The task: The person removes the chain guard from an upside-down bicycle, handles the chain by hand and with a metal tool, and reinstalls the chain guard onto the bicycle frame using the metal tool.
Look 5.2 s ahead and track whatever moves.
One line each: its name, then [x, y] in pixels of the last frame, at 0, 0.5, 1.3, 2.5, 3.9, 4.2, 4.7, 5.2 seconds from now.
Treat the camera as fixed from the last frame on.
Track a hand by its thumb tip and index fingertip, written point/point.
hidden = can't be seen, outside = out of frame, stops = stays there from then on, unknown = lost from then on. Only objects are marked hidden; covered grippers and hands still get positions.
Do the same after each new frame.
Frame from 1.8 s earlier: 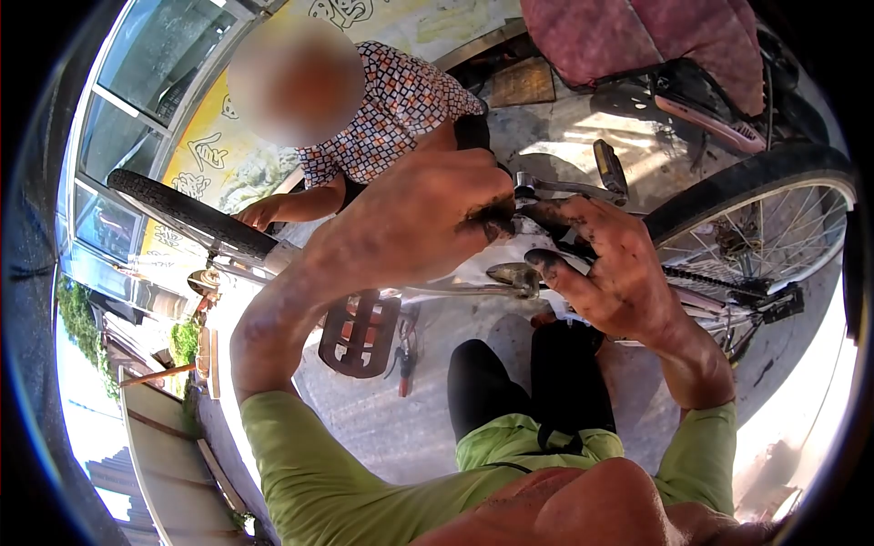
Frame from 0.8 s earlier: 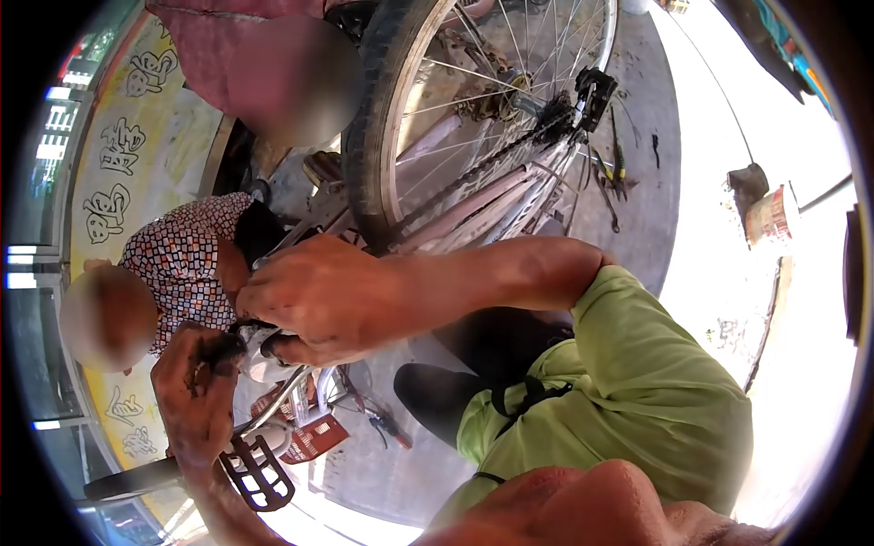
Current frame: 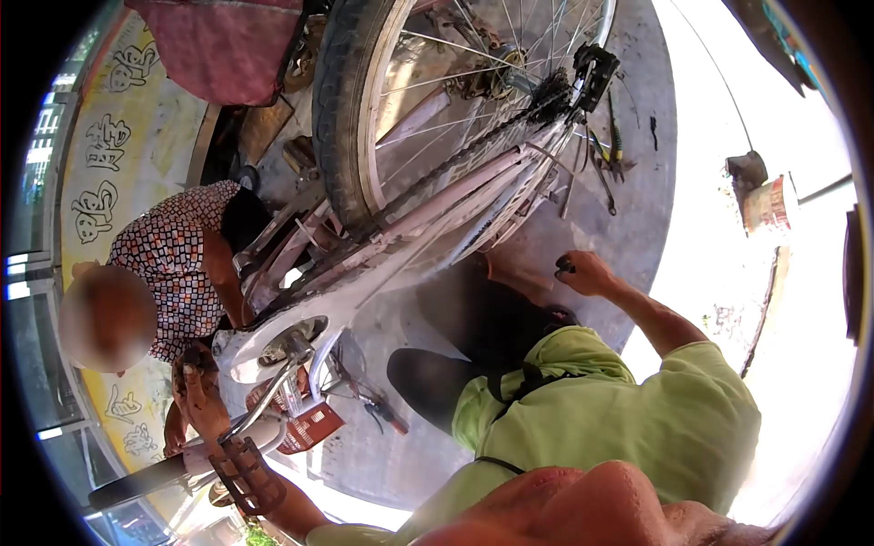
long T-handle socket wrench: hidden hidden hidden [599, 200] [681, 21] [69, 157] [71, 282] hidden
left hand: [193, 367]/[191, 354] [252, 370]/[234, 356] [253, 400]/[250, 395] [264, 403]/[256, 393] [232, 404]/[224, 392] [223, 432]/[212, 408] [144, 459]/[111, 456] [117, 413]/[60, 368]
right hand: [561, 277]/[562, 265] [571, 249]/[574, 242] [585, 218]/[589, 213] [590, 156]/[589, 163] [624, 100]/[604, 93] [205, 300]/[182, 254] [185, 333]/[167, 343] [204, 355]/[189, 358]

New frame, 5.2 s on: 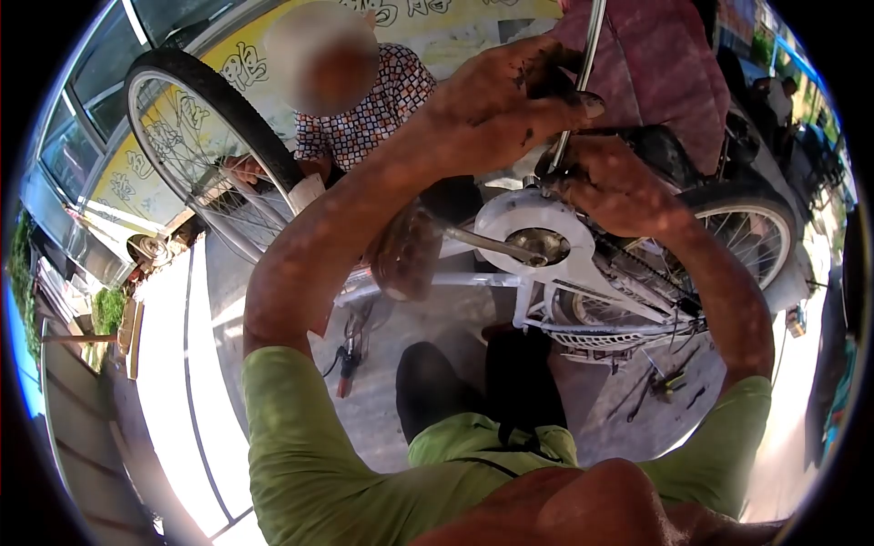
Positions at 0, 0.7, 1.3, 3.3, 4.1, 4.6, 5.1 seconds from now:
long T-handle socket wrench: [595, 27] [561, 61] [579, 45] [555, 86] [583, 40] [593, 25] [584, 81]
left hand: [556, 119]/[578, 63] outside unknown
right hand: [563, 191]/[558, 179] [556, 183]/[565, 164] [553, 189]/[552, 175] [721, 6]/[722, 17] [807, 285]/[796, 289] [793, 371]/[780, 375] [772, 428]/[757, 432]

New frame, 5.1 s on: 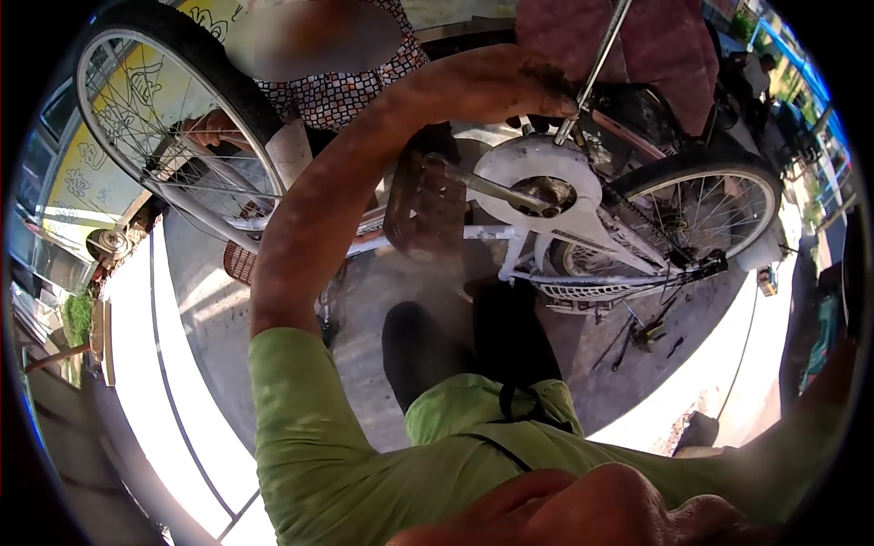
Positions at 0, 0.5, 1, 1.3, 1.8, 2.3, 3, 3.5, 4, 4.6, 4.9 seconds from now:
long T-handle socket wrench: [610, 34] [660, 48] [723, 259] [658, 336] [659, 350] [659, 343] [667, 354] [661, 354] stops
left hand: [561, 106]/[567, 95] [492, 139]/[500, 131] [496, 130]/[507, 134] [476, 154]/[482, 137] [476, 174]/[477, 145] [466, 170]/[472, 145] [468, 168]/[480, 149] [417, 139]/[418, 116] [527, 312]/[527, 301] [661, 340]/[660, 350] [661, 339]/[658, 349]
right hand: [771, 379]/[757, 383] [795, 299]/[780, 306] [783, 342]/[770, 349] [701, 416]/[694, 394] [657, 414]/[660, 397] [654, 405]/[657, 389] [685, 401]/[665, 401] [669, 421]/[661, 407] [663, 413]/[663, 409] [655, 418]/[654, 405] [652, 422]/[662, 408]

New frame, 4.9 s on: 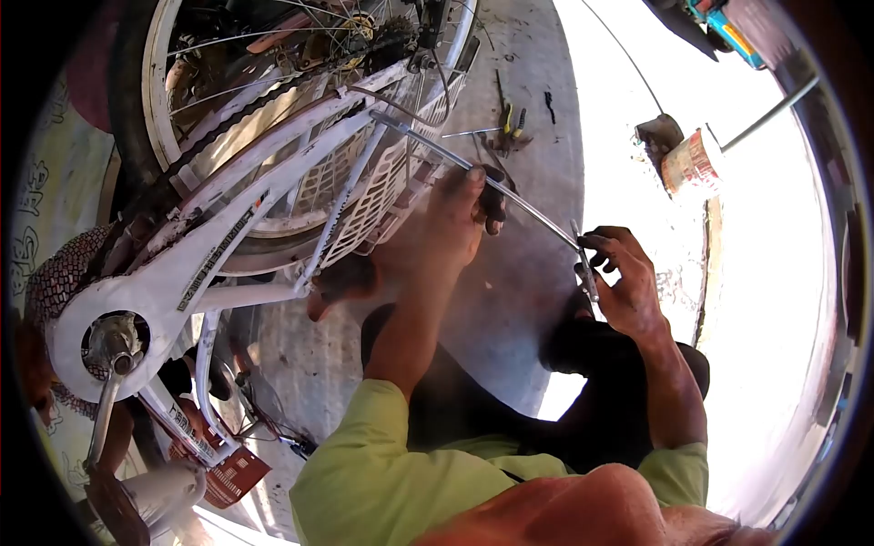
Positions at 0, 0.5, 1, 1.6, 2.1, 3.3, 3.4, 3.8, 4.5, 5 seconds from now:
long T-handle socket wrench: [494, 184] [488, 183] [480, 171] [480, 172] [469, 169] [474, 171] [471, 172] [478, 174] [477, 179] [534, 197]
left hand: [474, 169]/[493, 179] [462, 166]/[485, 178] [456, 159]/[483, 166] [451, 155]/[475, 165] [443, 156]/[468, 163] [432, 154]/[455, 159] [433, 155]/[455, 159] [423, 154]/[446, 160] [420, 154]/[438, 166] [430, 159]/[470, 163]
right hand: [596, 268]/[589, 240] [592, 251]/[577, 264] [594, 254]/[578, 273] [592, 252]/[579, 254] [586, 261]/[590, 236] [592, 270]/[587, 266] [585, 274]/[588, 252] [604, 245]/[584, 262] [593, 258]/[575, 272] [648, 254]/[626, 249]

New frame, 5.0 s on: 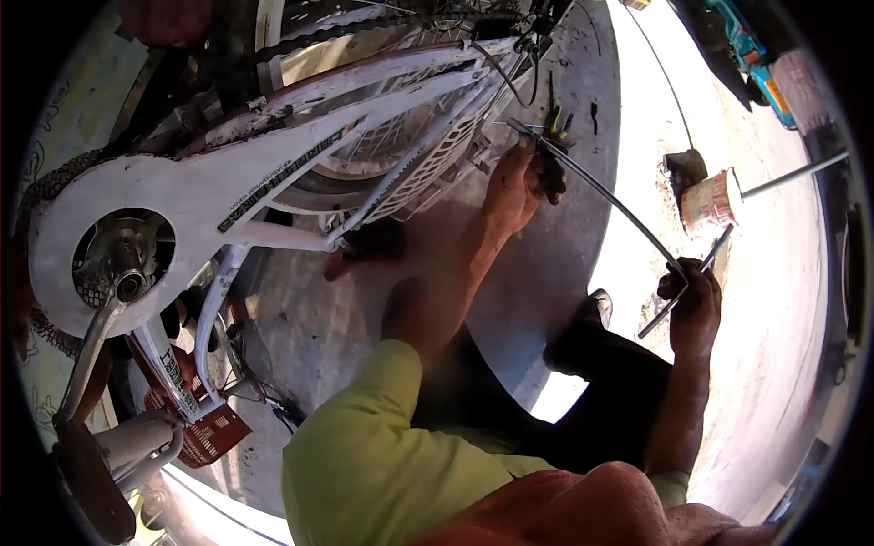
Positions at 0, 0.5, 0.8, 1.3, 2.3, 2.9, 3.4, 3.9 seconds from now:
long T-handle socket wrench: [609, 197] [716, 280] [674, 283] [610, 282] [588, 253] [570, 256] [568, 260] [570, 269]
left hand: [520, 137]/[556, 150] [567, 195]/[567, 204] [568, 229]/[562, 232] [520, 272]/[517, 270] [364, 315]/[357, 293] [192, 378]/[171, 370] [232, 355]/[213, 342] [211, 331]/[190, 309]
right hand: [693, 269]/[674, 261] [755, 335]/[745, 320] [696, 292]/[689, 291] [626, 283]/[624, 285] [603, 225]/[604, 212] [582, 221]/[588, 217] [586, 233]/[593, 233] [595, 254]/[596, 254]

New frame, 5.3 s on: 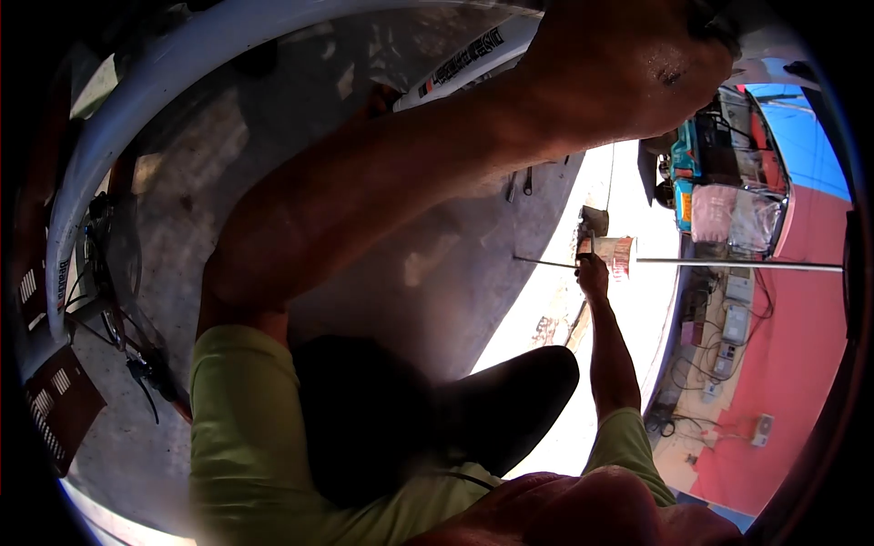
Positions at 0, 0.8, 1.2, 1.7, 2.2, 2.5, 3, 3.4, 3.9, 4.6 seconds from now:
long T-handle socket wrench: [549, 262] [546, 268] [526, 282] [448, 280] [414, 270] [407, 267] [394, 266] [393, 266] [424, 280] [424, 280]
left hand: [748, 61]/[747, 12] [651, 128]/[669, 93] [520, 226]/[527, 201] [444, 277]/[445, 285] [382, 261]/[380, 267] [378, 254]/[373, 257] [363, 259]/[360, 264] [360, 264]/[350, 251] [566, 256]/[574, 226] [668, 90]/[677, 62]
right hand: [584, 259]/[579, 258] [574, 271]/[569, 269] [536, 289]/[524, 279] [495, 314]/[475, 289] [502, 351]/[512, 346] [488, 380]/[499, 376] [491, 386]/[498, 382] [512, 345]/[510, 347] [580, 240]/[565, 243] [509, 233]/[489, 234]

